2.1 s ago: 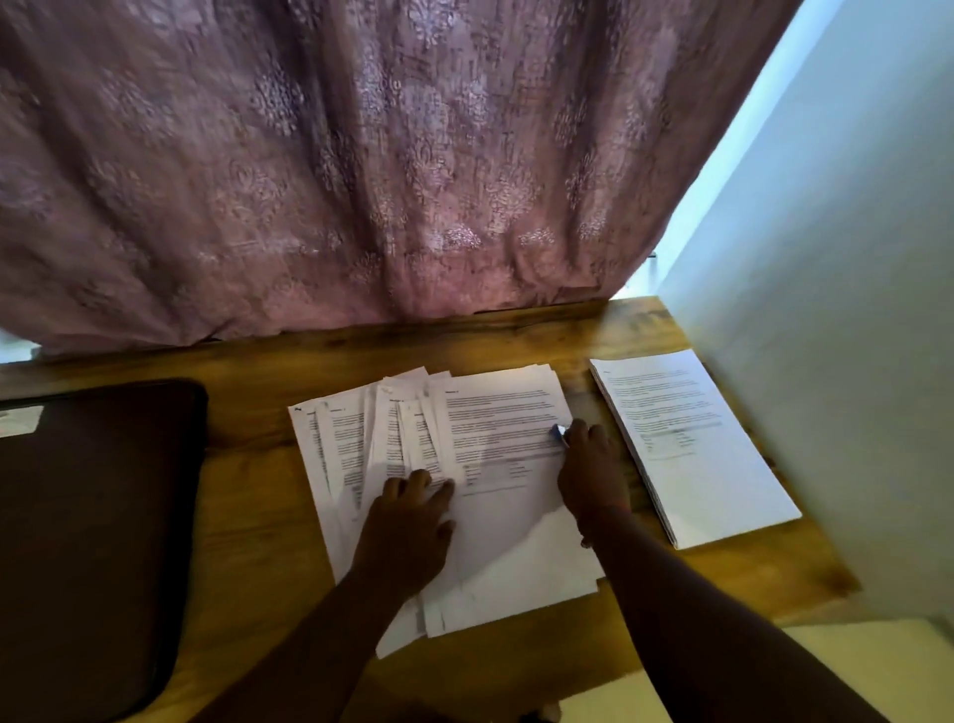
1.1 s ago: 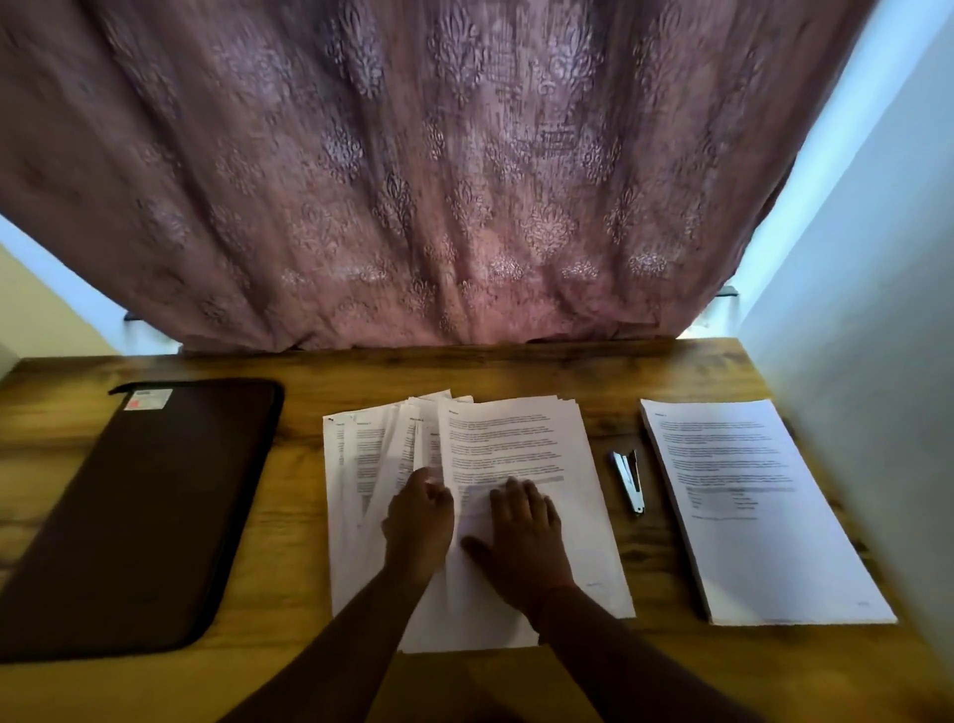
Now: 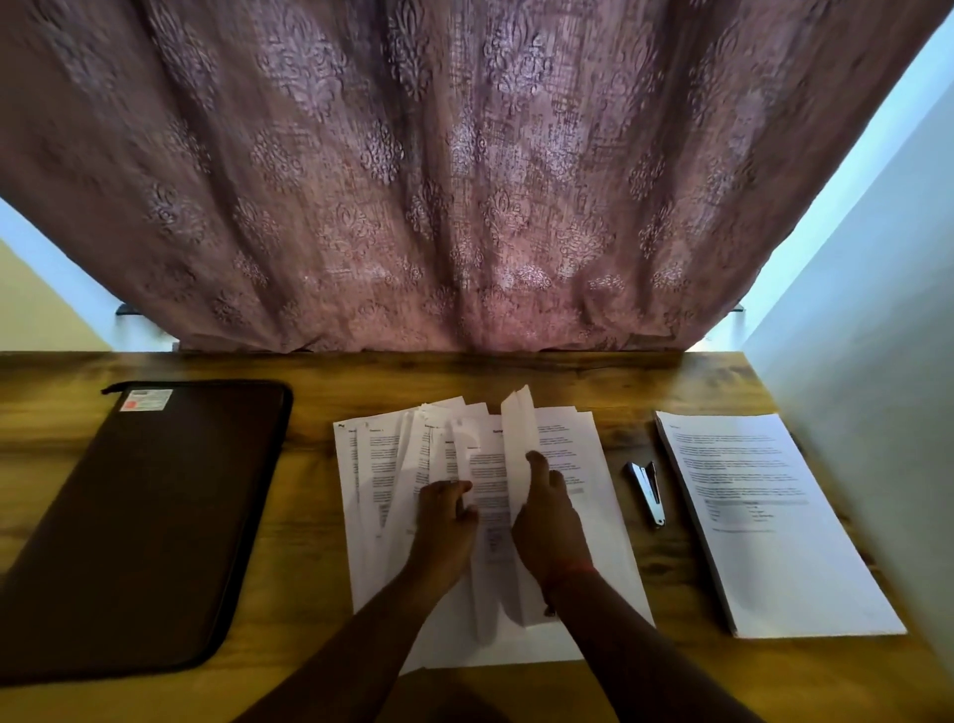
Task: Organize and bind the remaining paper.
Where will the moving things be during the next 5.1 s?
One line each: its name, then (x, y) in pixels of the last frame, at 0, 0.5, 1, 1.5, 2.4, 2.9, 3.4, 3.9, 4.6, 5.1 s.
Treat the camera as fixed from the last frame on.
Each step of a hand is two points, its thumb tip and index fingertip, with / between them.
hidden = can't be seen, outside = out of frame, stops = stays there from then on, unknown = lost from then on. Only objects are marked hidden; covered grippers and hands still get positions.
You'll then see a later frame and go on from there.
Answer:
pile of loose printed papers: (495, 529) (493, 530) (494, 532) (492, 532) (497, 525) (509, 537) (497, 615) (503, 535) (500, 518) (502, 515)
printed paper sheet: hidden hidden hidden hidden (433, 501) (408, 469) (493, 452) hidden hidden hidden
left hand: (476, 503)/(478, 477) (451, 512)/(440, 483) (466, 497)/(472, 477) (459, 521)/(460, 494) (381, 464)/(396, 459) (404, 450)/(413, 422) (447, 454)/(451, 429) (480, 496)/(491, 471) (412, 502)/(394, 479) (418, 493)/(400, 463)
right hand: (512, 505)/(523, 459) (495, 513)/(502, 447) (478, 496)/(488, 486) (481, 508)/(495, 451) (478, 511)/(467, 475) (484, 446)/(469, 450) (541, 425)/(547, 415) (454, 532)/(470, 475) (446, 517)/(477, 481) (455, 516)/(475, 475)

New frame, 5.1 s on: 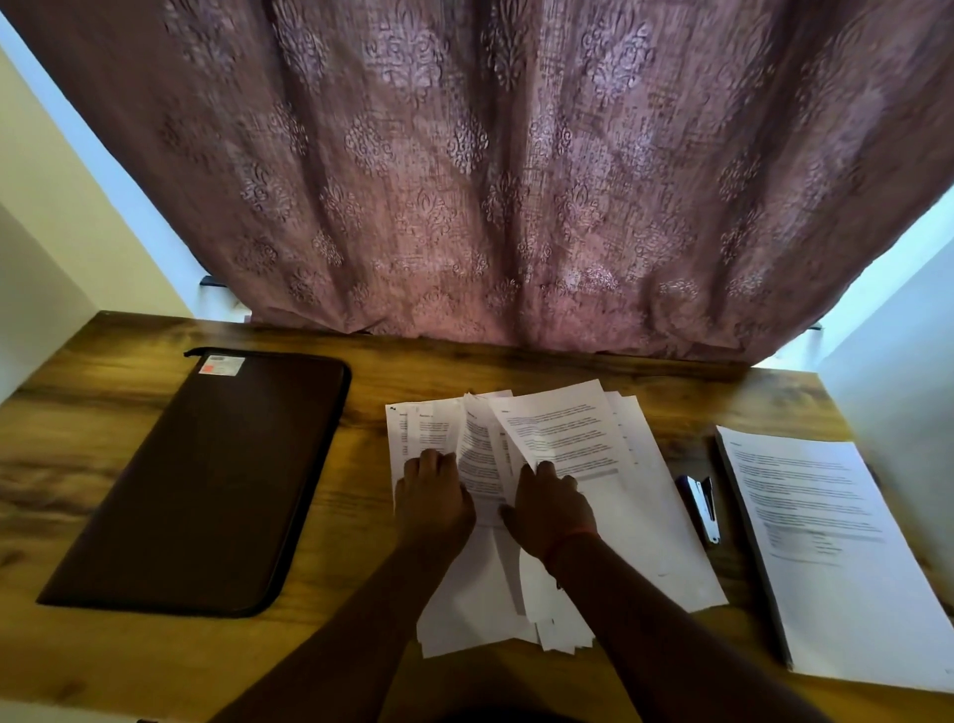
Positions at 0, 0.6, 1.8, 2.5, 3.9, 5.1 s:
left hand: (467, 480)/(451, 449) (464, 492)/(448, 460) (460, 512)/(447, 490) (478, 489)/(477, 475) (463, 490)/(450, 472) (502, 523)/(516, 515)
right hand: (502, 507)/(523, 469) (506, 508)/(525, 473) (525, 512)/(521, 484) (511, 506)/(509, 470) (529, 488)/(525, 478) (489, 476)/(504, 478)

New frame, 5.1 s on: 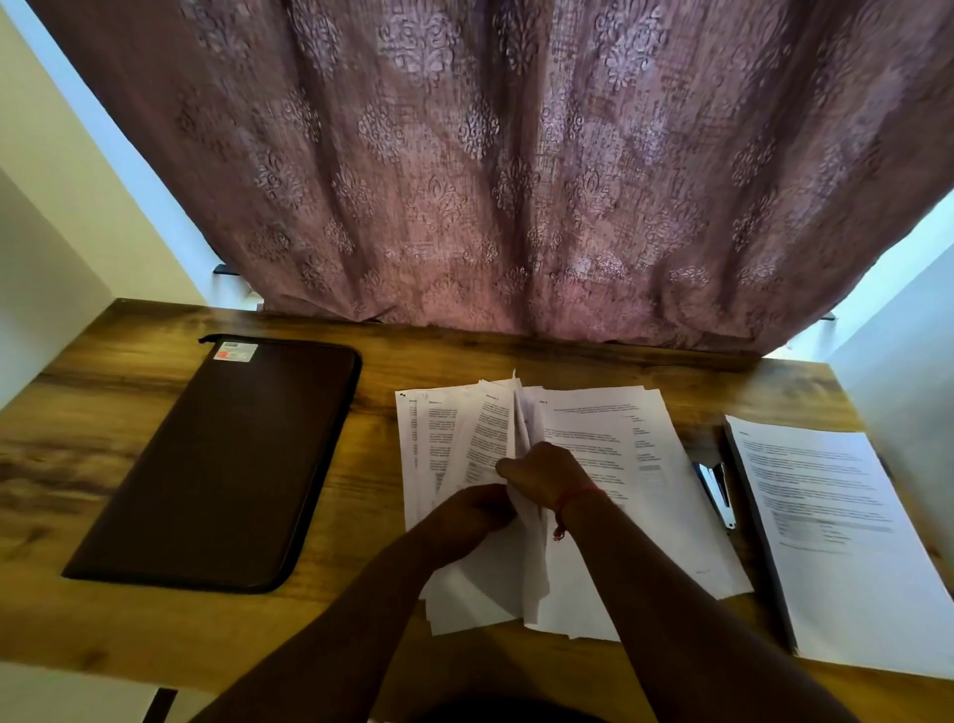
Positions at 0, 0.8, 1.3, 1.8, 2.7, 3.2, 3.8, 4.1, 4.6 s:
pile of loose printed papers: (560, 507) (567, 505) (568, 504) (566, 505) (567, 505) (589, 510) (594, 534) (613, 519) (567, 518)
printed paper sheet: hidden hidden hidden hidden (493, 489) (472, 434) (474, 408) (520, 503) hidden
left hand: (509, 506)/(523, 499) (471, 463)/(465, 455) (471, 465)/(461, 455) (530, 469)/(534, 461) (472, 471)/(471, 463) (420, 420)/(428, 412) (407, 432)/(413, 417) (448, 503)/(458, 488) (502, 527)/(506, 502)
right hand: (497, 461)/(512, 463) (524, 465)/(526, 461) (530, 462)/(534, 457) (518, 428)/(527, 443) (543, 455)/(539, 457) (531, 453)/(537, 456) (605, 418)/(600, 404) (622, 418)/(613, 402) (484, 483)/(496, 473)

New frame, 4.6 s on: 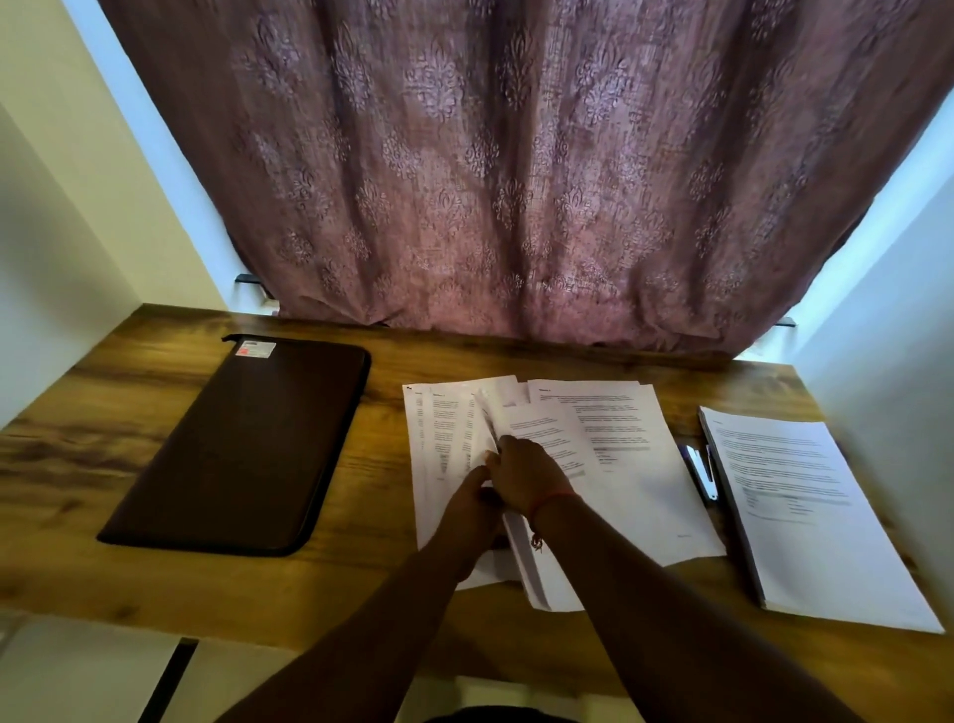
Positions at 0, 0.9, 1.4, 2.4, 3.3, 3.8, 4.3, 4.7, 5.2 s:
pile of loose printed papers: (559, 484) (560, 482) (560, 482) (563, 480) (565, 484) (573, 484) (572, 478) (574, 477) (593, 485)
left hand: (501, 492)/(505, 471) (474, 462)/(470, 452) (488, 455)/(505, 456) (463, 449)/(466, 447) (468, 458)/(440, 440) (469, 456)/(466, 460) (457, 447)/(449, 453) (459, 434)/(455, 445) (475, 365)/(473, 382)
right hand: (485, 455)/(495, 450) (546, 466)/(543, 457) (542, 460)/(544, 457) (544, 464)/(547, 450) (545, 465)/(548, 449) (546, 464)/(550, 449) (542, 457)/(542, 447) stops

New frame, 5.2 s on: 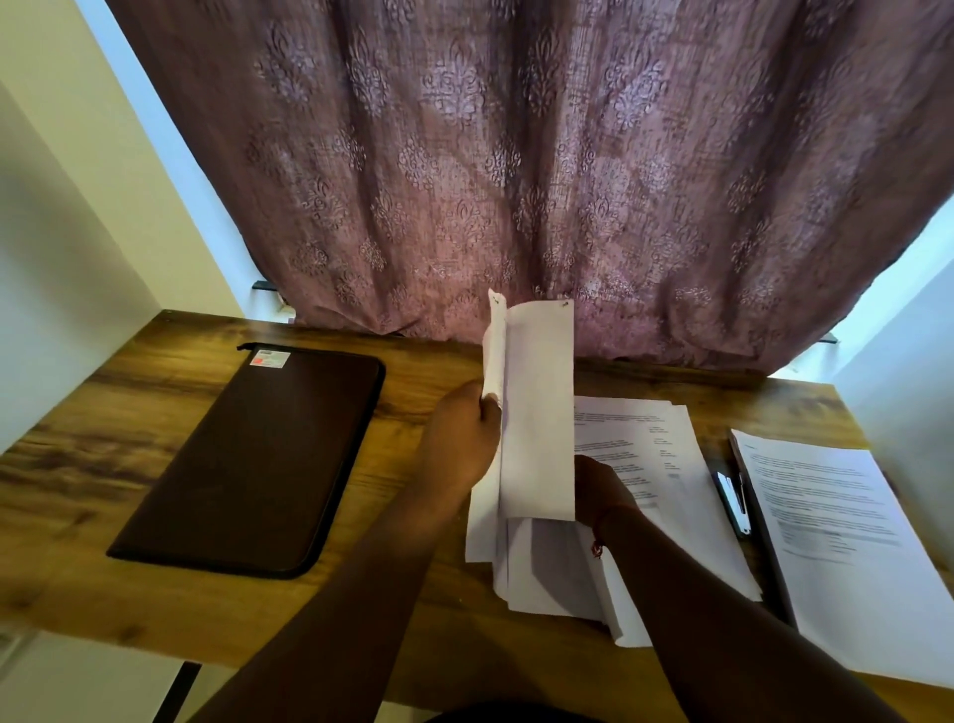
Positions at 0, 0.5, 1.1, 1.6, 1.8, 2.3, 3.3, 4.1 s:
pile of loose printed papers: (614, 514) (613, 520) (627, 511) (613, 512) (613, 513) (608, 512) (617, 514) (595, 521)
printed paper sheet: (492, 395) (543, 350) (526, 506) hidden hidden hidden hidden hidden
stapled paper sheet: (538, 410) (442, 442) (442, 442) (442, 442) (442, 442) (443, 410) (568, 458) (529, 493)
left hand: (490, 387)/(488, 405) (487, 334)/(506, 335) (456, 477)/(464, 488) (530, 515)/(532, 497) (521, 504)/(529, 495) (426, 473)/(371, 456) (557, 557)/(591, 523) (544, 586)/(573, 545)
right hand: (554, 484)/(560, 476) (576, 483)/(576, 472) (619, 446)/(615, 437) (509, 458)/(526, 464) (538, 476)/(543, 469) (556, 483)/(557, 476) (615, 448)/(607, 449) (605, 479)/(601, 466)

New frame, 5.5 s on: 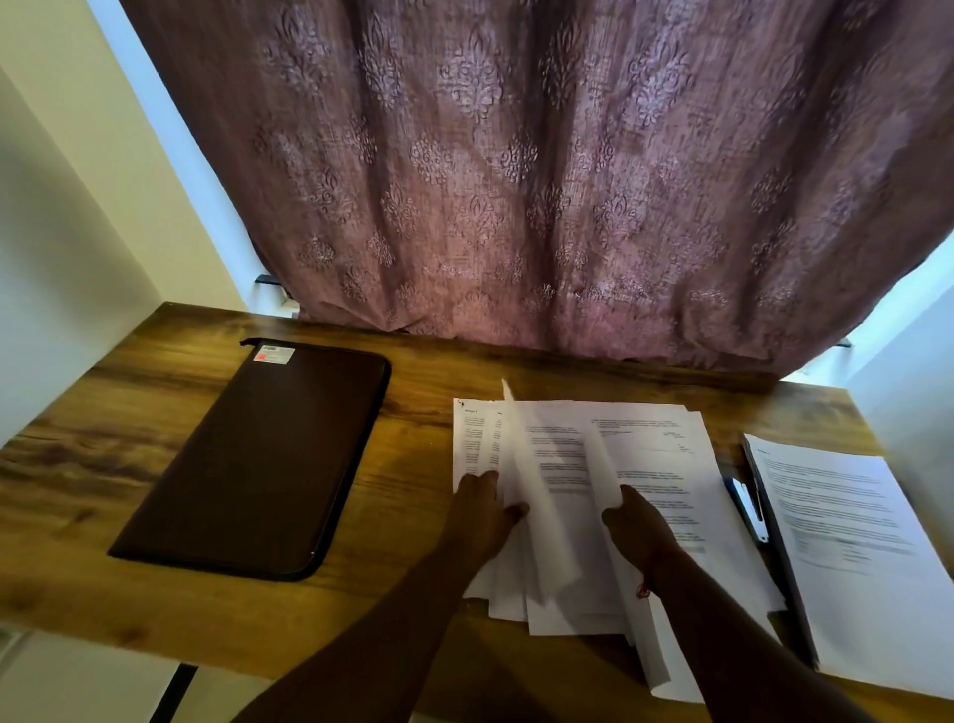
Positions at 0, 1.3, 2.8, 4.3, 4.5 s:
left hand: (534, 505)/(500, 477) (562, 499)/(515, 481) (517, 424)/(513, 418) (555, 515)/(565, 503) (511, 497)/(506, 483)
right hand: (603, 512)/(605, 500) (611, 510)/(609, 499) (607, 496)/(609, 478) (566, 486)/(567, 477) (587, 479)/(587, 475)

